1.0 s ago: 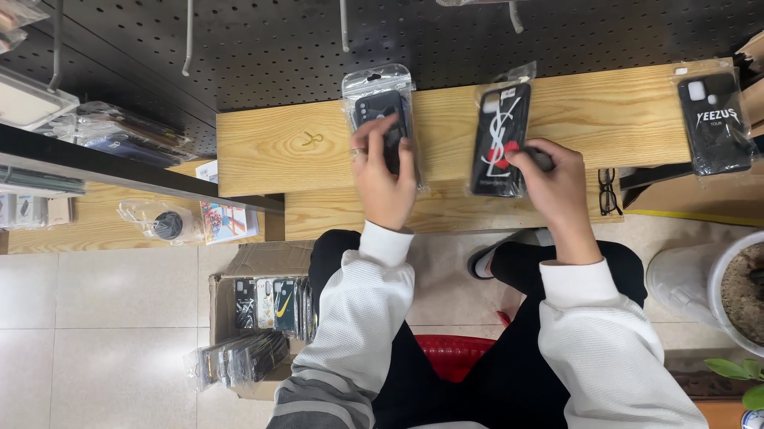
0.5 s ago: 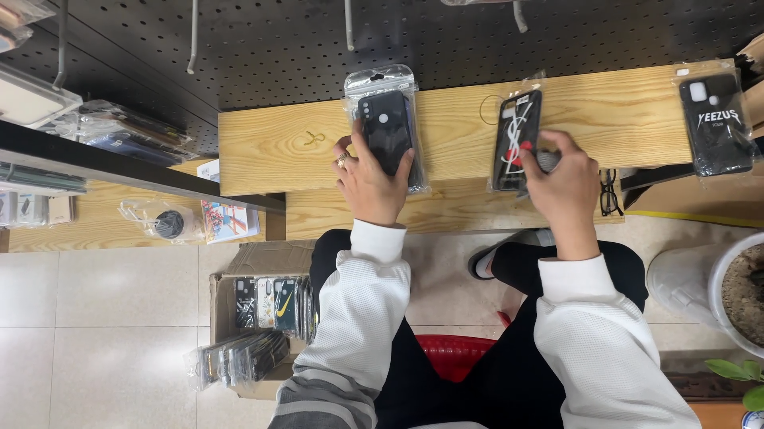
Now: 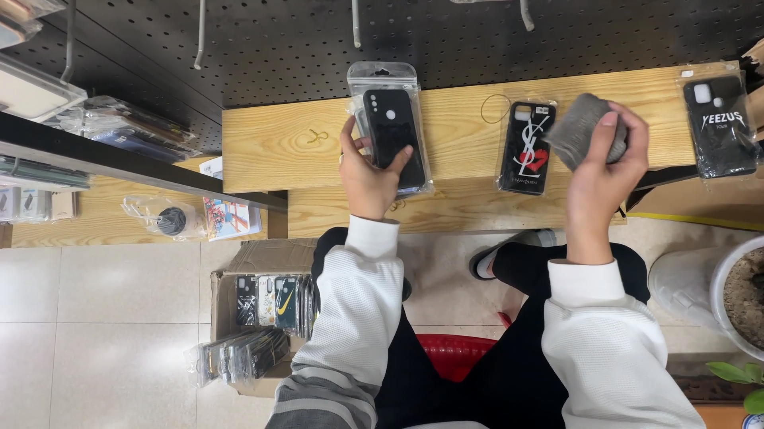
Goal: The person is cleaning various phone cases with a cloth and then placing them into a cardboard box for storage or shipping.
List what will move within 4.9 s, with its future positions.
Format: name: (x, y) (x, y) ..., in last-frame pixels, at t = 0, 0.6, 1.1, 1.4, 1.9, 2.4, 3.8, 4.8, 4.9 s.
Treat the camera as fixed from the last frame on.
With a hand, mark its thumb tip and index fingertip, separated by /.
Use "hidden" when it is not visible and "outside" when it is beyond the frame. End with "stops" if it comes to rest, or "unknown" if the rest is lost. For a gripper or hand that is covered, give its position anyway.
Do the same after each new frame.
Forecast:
plain black phone case in clear zip bag: (390, 129) (450, 127) (462, 134) (460, 134) (446, 134) (475, 153) (449, 135) (486, 163) (478, 152)
gray cleaning cloth: (585, 131) (481, 154) (491, 152) (484, 153) (460, 167) (494, 152) (464, 167) (531, 139) (514, 141)
left hand: (410, 150)/(354, 120) (432, 145)/(421, 127) (441, 161)/(438, 143) (433, 162)/(431, 146) (418, 147)/(433, 141) (444, 150)/(464, 152) (419, 139)/(433, 131) (464, 161)/(480, 154) (451, 155)/(465, 149)
right hand: (612, 118)/(609, 108) (460, 173)/(459, 155) (469, 168)/(463, 155) (466, 168)/(460, 153) (443, 182)/(435, 170) (468, 168)/(465, 155) (448, 180)/(440, 169) (514, 139)/(517, 122) (490, 149)/(492, 131)

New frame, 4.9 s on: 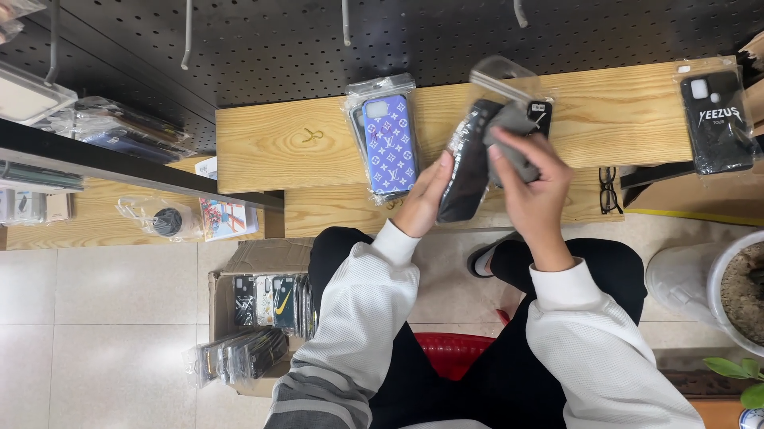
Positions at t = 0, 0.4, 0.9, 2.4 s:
plain black phone case in clear zip bag: (475, 150) (468, 144) (428, 127) (487, 164)
gray cleaning cloth: (511, 138) (502, 142) (468, 160) (525, 140)
left hand: (448, 153)/(462, 147) (439, 150)/(456, 140) (400, 131)/(415, 120) (472, 167)/(491, 156)
right hand: (487, 147)/(489, 129) (481, 148)/(481, 133) (449, 174)/(442, 161) (504, 140)/(506, 123)

